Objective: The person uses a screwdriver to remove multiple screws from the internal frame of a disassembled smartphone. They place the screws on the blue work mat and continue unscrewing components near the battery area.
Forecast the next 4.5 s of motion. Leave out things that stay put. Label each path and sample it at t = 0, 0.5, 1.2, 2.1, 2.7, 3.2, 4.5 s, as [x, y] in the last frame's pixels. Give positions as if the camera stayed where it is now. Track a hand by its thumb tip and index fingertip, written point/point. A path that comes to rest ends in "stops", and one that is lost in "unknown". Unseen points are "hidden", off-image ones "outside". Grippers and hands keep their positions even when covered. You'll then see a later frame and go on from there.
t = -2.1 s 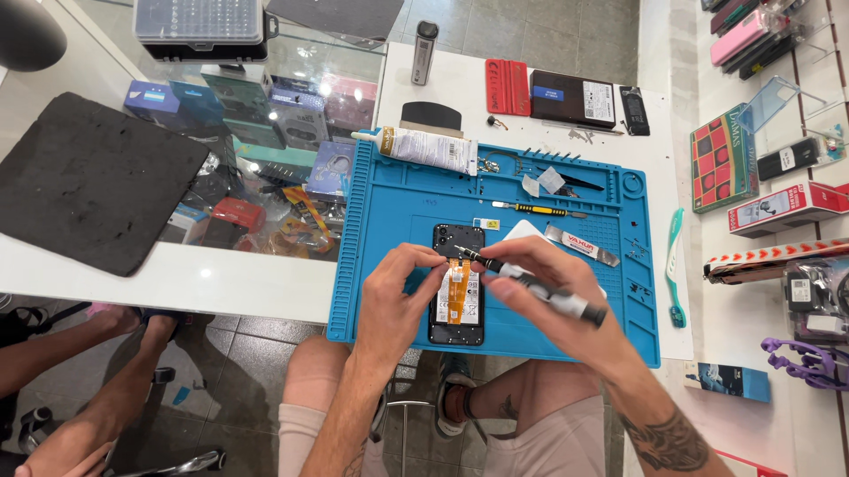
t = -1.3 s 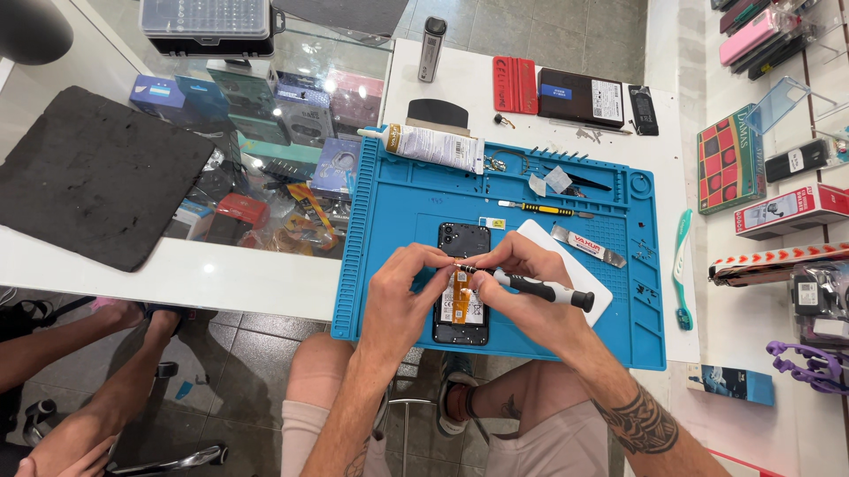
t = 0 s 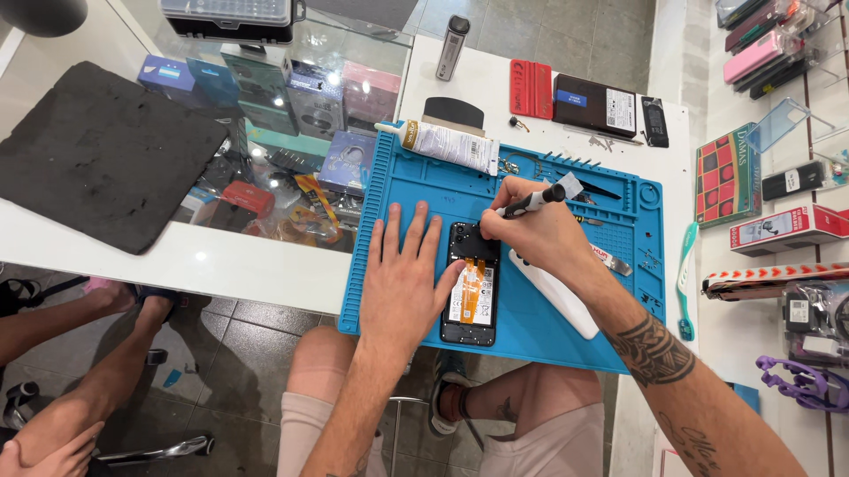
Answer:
black and white precision screwdriver: [529, 203] [514, 194] [510, 193] [503, 204] [505, 198] [500, 205] [781, 127]
left hand: [467, 262]/[438, 220] [516, 210]/[515, 172] [500, 228]/[487, 178] [486, 268]/[459, 210] stops
right hand: [486, 218]/[491, 224] [482, 225]/[490, 219] [507, 202]/[539, 186] [499, 194]/[514, 195] [502, 196]/[522, 188] [501, 183]/[536, 205] [770, 120]/[747, 117]

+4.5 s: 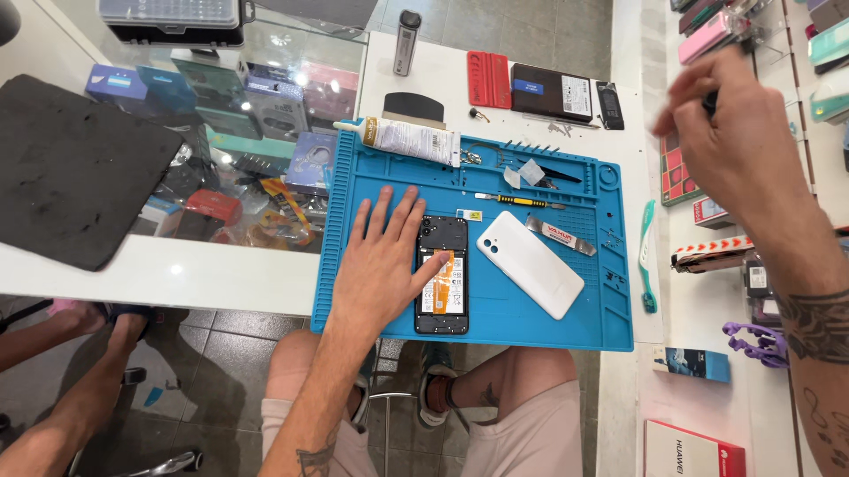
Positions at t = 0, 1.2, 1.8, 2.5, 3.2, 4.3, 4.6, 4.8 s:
black and white precision screwdriver: [710, 103] [652, 170] [647, 170] [648, 173] [648, 176] [565, 312] [574, 292] [552, 303]
left hand: [448, 254]/[422, 200] [422, 234]/[409, 205] [412, 234]/[414, 227] [407, 231]/[410, 230] [431, 252]/[433, 240] [456, 273]/[457, 270] [445, 258]/[445, 258] [439, 255]/[441, 257]
right hand: [700, 98]/[679, 96] [616, 166]/[612, 176] [623, 167]/[615, 169] [608, 167]/[612, 166] [616, 173]/[619, 173] [564, 285]/[555, 321] [521, 279]/[515, 274] [474, 275]/[489, 268]

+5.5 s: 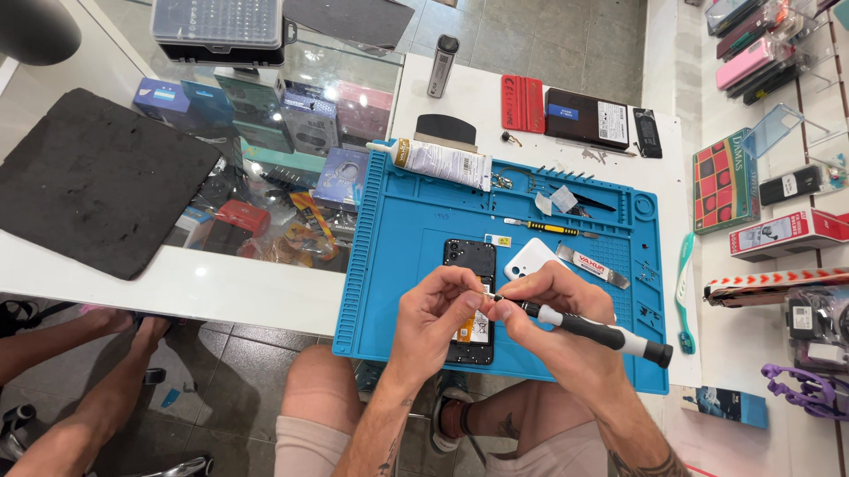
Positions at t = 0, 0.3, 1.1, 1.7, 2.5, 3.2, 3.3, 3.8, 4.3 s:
black and white precision screwdriver: [586, 329] [585, 321] [533, 230] [520, 234] [508, 231] [511, 230] [511, 236] [512, 228] [504, 237]
left hand: [479, 295]/[479, 291] [482, 295]/[479, 293] [440, 267]/[445, 248] [487, 239]/[486, 217] [468, 279]/[450, 242] stops
right hand: [500, 305]/[507, 302] [499, 299]/[505, 304] [485, 237]/[494, 251] [487, 242]/[489, 247] [500, 210]/[545, 218] [495, 227]/[532, 214] [503, 213]/[547, 226] [494, 233]/[527, 215] [496, 213]/[540, 227]

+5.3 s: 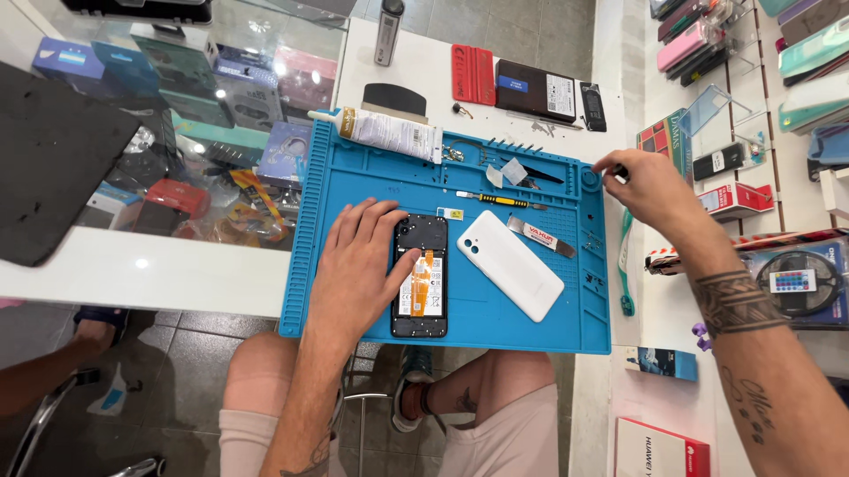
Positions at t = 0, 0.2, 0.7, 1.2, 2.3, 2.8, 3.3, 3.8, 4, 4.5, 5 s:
black and white precision screwdriver: [620, 171] [615, 171] [606, 169] [507, 266] [544, 289] [539, 338] [532, 334] [544, 311] [541, 312] [543, 295] [487, 198]
left hand: [415, 251]/[402, 219] [415, 250]/[403, 218] [415, 250]/[403, 216] [440, 276]/[452, 260] [423, 272]/[424, 275] [438, 281]/[439, 281] [443, 286]/[443, 284] [449, 287]/[445, 286] [447, 287]/[443, 285] [441, 283]/[445, 247] [416, 260]/[411, 206]
right hand: [604, 177]/[593, 172] [602, 174]/[589, 171] [596, 176]/[599, 171] [458, 268]/[462, 269] [512, 286]/[500, 308] [460, 295]/[472, 294] [453, 296]/[464, 296] [460, 285]/[471, 288] [455, 294]/[463, 288] [462, 284]/[468, 276] [434, 213]/[443, 213]

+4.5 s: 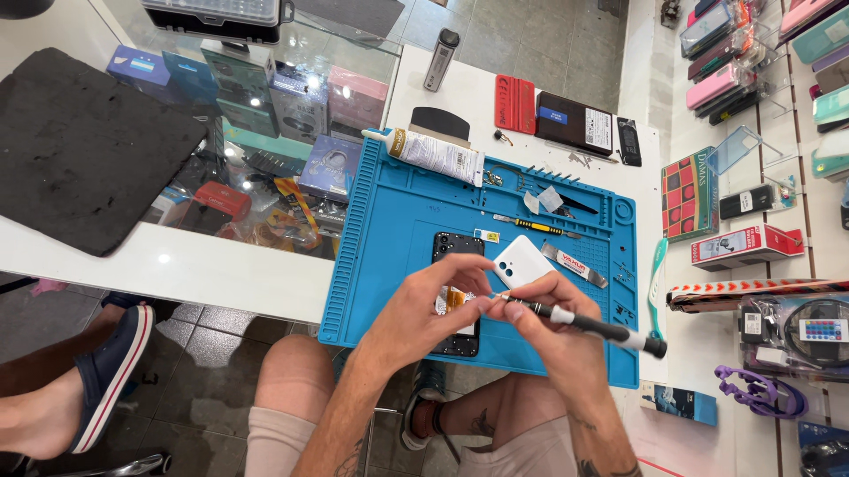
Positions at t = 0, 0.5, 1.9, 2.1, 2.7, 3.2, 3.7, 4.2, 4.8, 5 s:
black and white precision screwdriver: [586, 323] [530, 224] [507, 225] [508, 226] [508, 226] [506, 219] [504, 222] [504, 222] [684, 238] [664, 276]
left hand: [488, 303]/[494, 268] [457, 279]/[458, 226] [473, 274]/[451, 233] [471, 277]/[452, 234] [470, 275]/[452, 236] [472, 276]/[453, 236] [469, 274]/[453, 236] [450, 259]/[453, 235] stops
right hand: [505, 306]/[511, 298] [476, 234]/[485, 235] [496, 208]/[548, 216] [501, 206]/[551, 225] [497, 209]/[550, 224] [501, 218]/[529, 199] [501, 208]/[535, 209] [497, 206]/[532, 209] [655, 247]/[656, 247] [645, 284]/[646, 283]

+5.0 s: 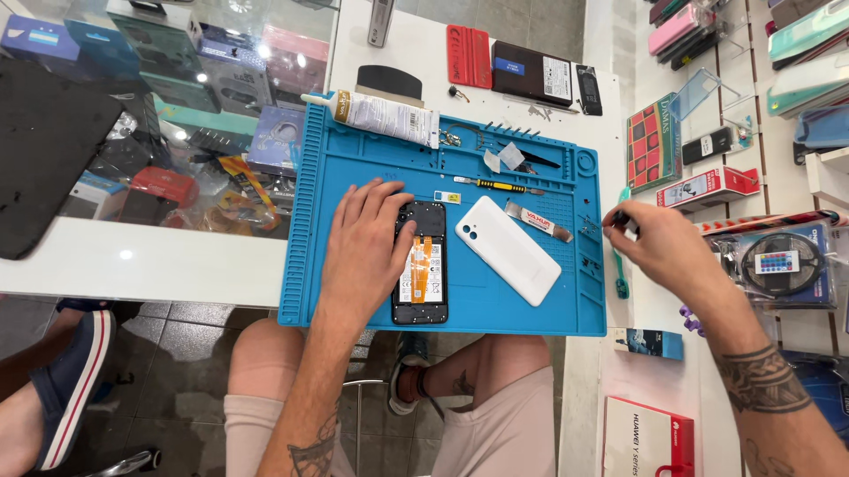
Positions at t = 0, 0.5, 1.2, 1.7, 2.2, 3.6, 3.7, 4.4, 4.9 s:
black and white precision screwdriver: [624, 221] [612, 224] [606, 222] [624, 242] [543, 274] [536, 328] [537, 329] [539, 323] [552, 323]
left hand: [412, 224]/[411, 202] [410, 222]/[410, 201] [410, 222]/[410, 201] [424, 230]/[433, 215] [505, 272]/[509, 269] [455, 248]/[463, 252] [457, 248]/[466, 254] [472, 253]/[486, 256] [475, 253]/[490, 254]
right hand: [606, 231]/[607, 231] [600, 233]/[602, 231] [592, 228]/[595, 227] [602, 241]/[606, 237] [506, 271]/[512, 279] [488, 286]/[507, 282] [487, 288]/[504, 283] [492, 283]/[509, 278] [503, 283]/[516, 284]

